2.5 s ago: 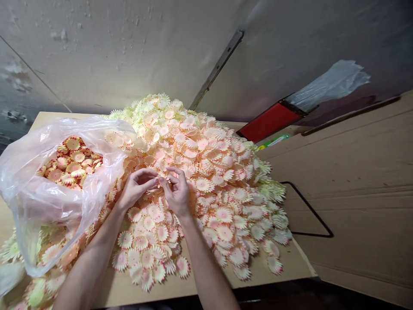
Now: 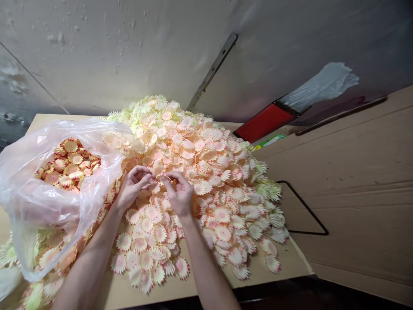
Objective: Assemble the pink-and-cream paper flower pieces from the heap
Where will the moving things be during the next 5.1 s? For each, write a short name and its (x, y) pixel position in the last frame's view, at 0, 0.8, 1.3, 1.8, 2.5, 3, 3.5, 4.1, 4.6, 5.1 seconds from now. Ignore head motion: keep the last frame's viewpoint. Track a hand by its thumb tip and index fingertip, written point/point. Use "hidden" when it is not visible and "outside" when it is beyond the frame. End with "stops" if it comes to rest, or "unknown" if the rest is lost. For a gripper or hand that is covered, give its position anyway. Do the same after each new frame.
left hand: (152, 175)/(149, 174) (153, 177)/(150, 175) (157, 183)/(159, 178) (158, 184)/(157, 179) (155, 179)/(153, 176) (154, 179)/(154, 176) (153, 177)/(153, 176) (158, 184)/(157, 182) (156, 182)/(151, 184) (153, 177)/(149, 181)
right hand: (164, 177)/(164, 178) (162, 179)/(165, 170) (159, 180)/(161, 171) (161, 179)/(158, 179) (162, 181)/(165, 171) (157, 182)/(161, 173) (158, 181)/(161, 175) (160, 180)/(164, 175) (152, 189)/(159, 177) (151, 187)/(160, 178)

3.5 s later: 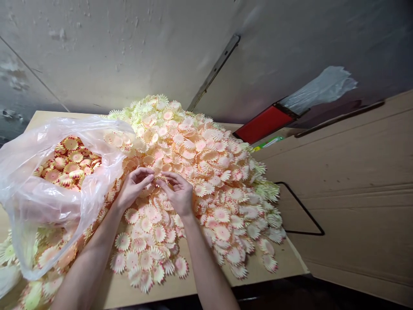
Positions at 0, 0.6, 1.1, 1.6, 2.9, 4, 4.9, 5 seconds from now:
left hand: (154, 176)/(153, 175) (158, 183)/(157, 181) (156, 182)/(151, 183) (153, 177)/(149, 180) (158, 181)/(156, 176) (159, 183)/(159, 182) (149, 173)/(147, 177) (149, 172)/(147, 176)
right hand: (158, 181)/(161, 174) (160, 179)/(164, 175) (152, 188)/(159, 176) (151, 186)/(160, 178) (159, 179)/(164, 173) (159, 180)/(164, 176) (154, 181)/(159, 175) (154, 182)/(158, 176)

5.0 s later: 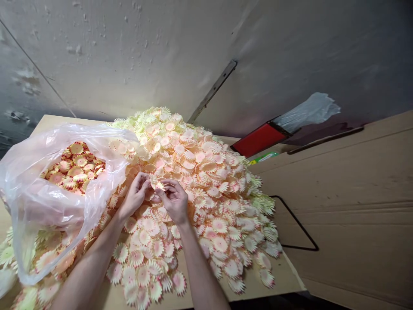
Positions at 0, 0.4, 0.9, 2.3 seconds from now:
left hand: (152, 180)/(149, 183) (150, 179)/(151, 180) (153, 181)/(156, 182) (161, 190)/(157, 184)
right hand: (156, 189)/(160, 183) (171, 188)/(164, 188) (160, 188)/(160, 184) (161, 187)/(165, 181)

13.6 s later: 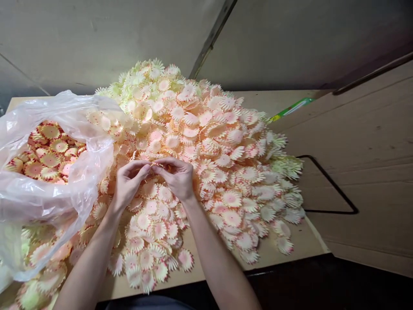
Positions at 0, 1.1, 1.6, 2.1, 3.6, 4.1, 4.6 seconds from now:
left hand: (150, 167)/(150, 165) (152, 169)/(150, 165) (144, 166)/(146, 160) (144, 166)/(145, 160) (142, 168)/(141, 163) (142, 164)/(142, 157) (146, 167)/(145, 157)

